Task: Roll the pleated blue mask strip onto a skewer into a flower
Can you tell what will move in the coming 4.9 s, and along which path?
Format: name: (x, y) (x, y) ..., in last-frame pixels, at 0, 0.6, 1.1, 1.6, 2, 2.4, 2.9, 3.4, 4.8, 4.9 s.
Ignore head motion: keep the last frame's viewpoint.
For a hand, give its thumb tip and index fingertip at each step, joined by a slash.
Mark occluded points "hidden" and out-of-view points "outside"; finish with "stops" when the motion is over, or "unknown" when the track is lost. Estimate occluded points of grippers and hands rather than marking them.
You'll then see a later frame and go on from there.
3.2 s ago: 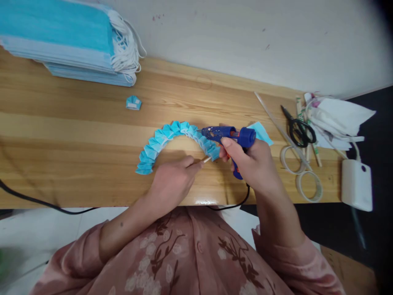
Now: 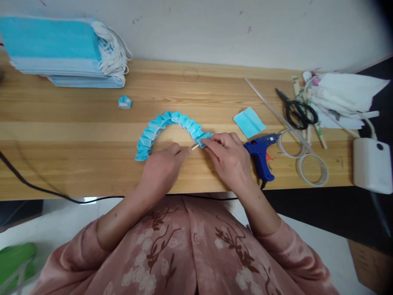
left hand: (180, 158)/(188, 150) (184, 157)/(187, 154) (182, 154)/(187, 151) (181, 154)/(187, 151) (183, 154)/(186, 151) (181, 152)/(187, 149) (180, 152)/(186, 149) (181, 149)/(187, 146) stops
right hand: (211, 146)/(200, 140) (206, 139)/(201, 143) (219, 138)/(208, 135) (205, 142)/(198, 140) (203, 137)/(200, 143) (200, 133)/(199, 140) (212, 148)/(200, 143) (208, 143)/(198, 137) (201, 135)/(197, 136) (201, 134)/(197, 136)

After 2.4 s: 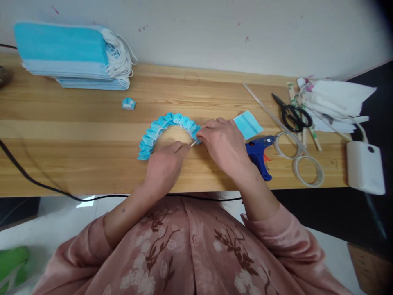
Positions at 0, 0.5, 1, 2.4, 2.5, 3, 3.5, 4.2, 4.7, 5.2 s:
wooden skewer: (192, 144) (192, 144) (191, 143) (190, 142) (191, 142) (189, 141) (187, 143) (169, 162) stops
left hand: (182, 153)/(188, 150) (182, 152)/(186, 149) (183, 150)/(188, 147) (181, 148)/(185, 148) (182, 149)/(185, 147) (180, 148)/(182, 148) (180, 148)/(181, 152) (150, 141)/(153, 119) (132, 116)/(132, 100) (112, 101)/(118, 97)
right hand: (201, 134)/(199, 141) (213, 148)/(201, 144) (208, 144)/(199, 138) (201, 136)/(198, 137) (202, 135)/(198, 137) (204, 133)/(196, 130) (193, 148)/(183, 141) (194, 149)/(185, 144) stops

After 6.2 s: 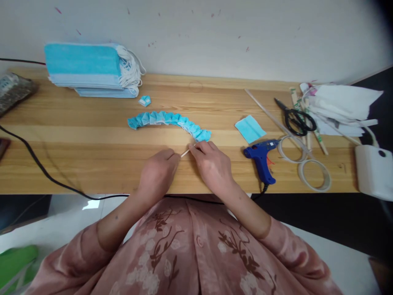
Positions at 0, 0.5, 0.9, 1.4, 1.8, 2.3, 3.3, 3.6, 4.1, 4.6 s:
wooden skewer: (184, 154) (187, 151) (187, 150) (191, 146) (190, 144) (190, 144) (187, 142) (187, 142) (186, 140) (187, 136)
left hand: (177, 158)/(176, 166) (175, 159)/(176, 166) (177, 158)/(178, 163) (180, 155)/(184, 154) (179, 153)/(185, 151) (179, 154)/(183, 152) (176, 150)/(180, 150) (177, 149)/(179, 151) (176, 148)/(178, 147) (175, 145)/(181, 141)
right hand: (196, 153)/(188, 147) (215, 143)/(206, 138) (205, 138)/(200, 139) (202, 132)/(200, 139) (199, 130)/(197, 136) (209, 140)/(197, 138) (213, 134)/(196, 129) (209, 136)/(198, 132) (200, 130)/(195, 130) (197, 127)/(196, 134)

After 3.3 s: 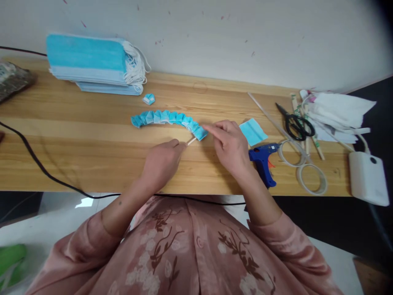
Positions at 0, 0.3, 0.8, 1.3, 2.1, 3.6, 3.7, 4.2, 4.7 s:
pleated blue mask strip: (171, 117) (170, 117) (169, 118) (168, 117) (170, 117) (166, 117) (167, 117) (169, 127) (168, 128)
wooden skewer: (190, 142) (190, 142) (190, 140) (190, 137) (189, 136) (189, 133) (189, 133) (189, 151) (189, 151)
left hand: (179, 150)/(182, 150) (180, 149)/(182, 150) (179, 148)/(181, 147) (178, 145)/(183, 141) (178, 142)/(182, 143) (179, 141)/(185, 139) (179, 142)/(185, 140) (181, 159)/(188, 155) (179, 160)/(189, 155)
right hand: (217, 135)/(200, 130) (213, 137)/(202, 133) (204, 130)/(198, 131) (201, 128)/(199, 134) (214, 133)/(202, 132) unknown

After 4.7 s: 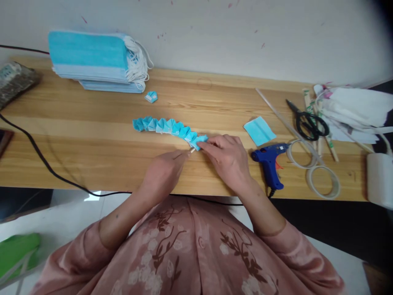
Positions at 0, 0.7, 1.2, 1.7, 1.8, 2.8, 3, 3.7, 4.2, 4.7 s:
blue hot glue gun: (268, 159) (269, 159) (332, 168) (233, 139) (230, 137) (223, 136) (225, 135) (232, 129) (216, 131) (212, 131)
right hand: (206, 147)/(196, 145) (264, 171)/(281, 154) (317, 174)/(302, 147) (222, 140)/(225, 156) (218, 139)/(223, 154) (211, 141)/(222, 153) (212, 140)/(225, 153) (218, 134)/(226, 146) (204, 133)/(214, 149) (200, 135)/(211, 150)

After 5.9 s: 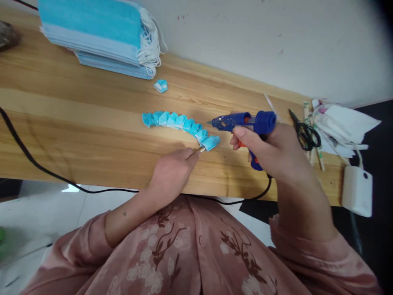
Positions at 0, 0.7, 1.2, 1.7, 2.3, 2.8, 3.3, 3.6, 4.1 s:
blue hot glue gun: (247, 126) (225, 125) (227, 125) (222, 126) (266, 125) (274, 172) (271, 170) stops
right hand: (233, 128)/(236, 145) (211, 128)/(220, 145) (212, 128)/(222, 144) (208, 130)/(214, 139) (265, 120)/(246, 127) (262, 174)/(274, 157) (235, 162)/(224, 153) (217, 152)/(204, 144) (211, 145)/(201, 141)

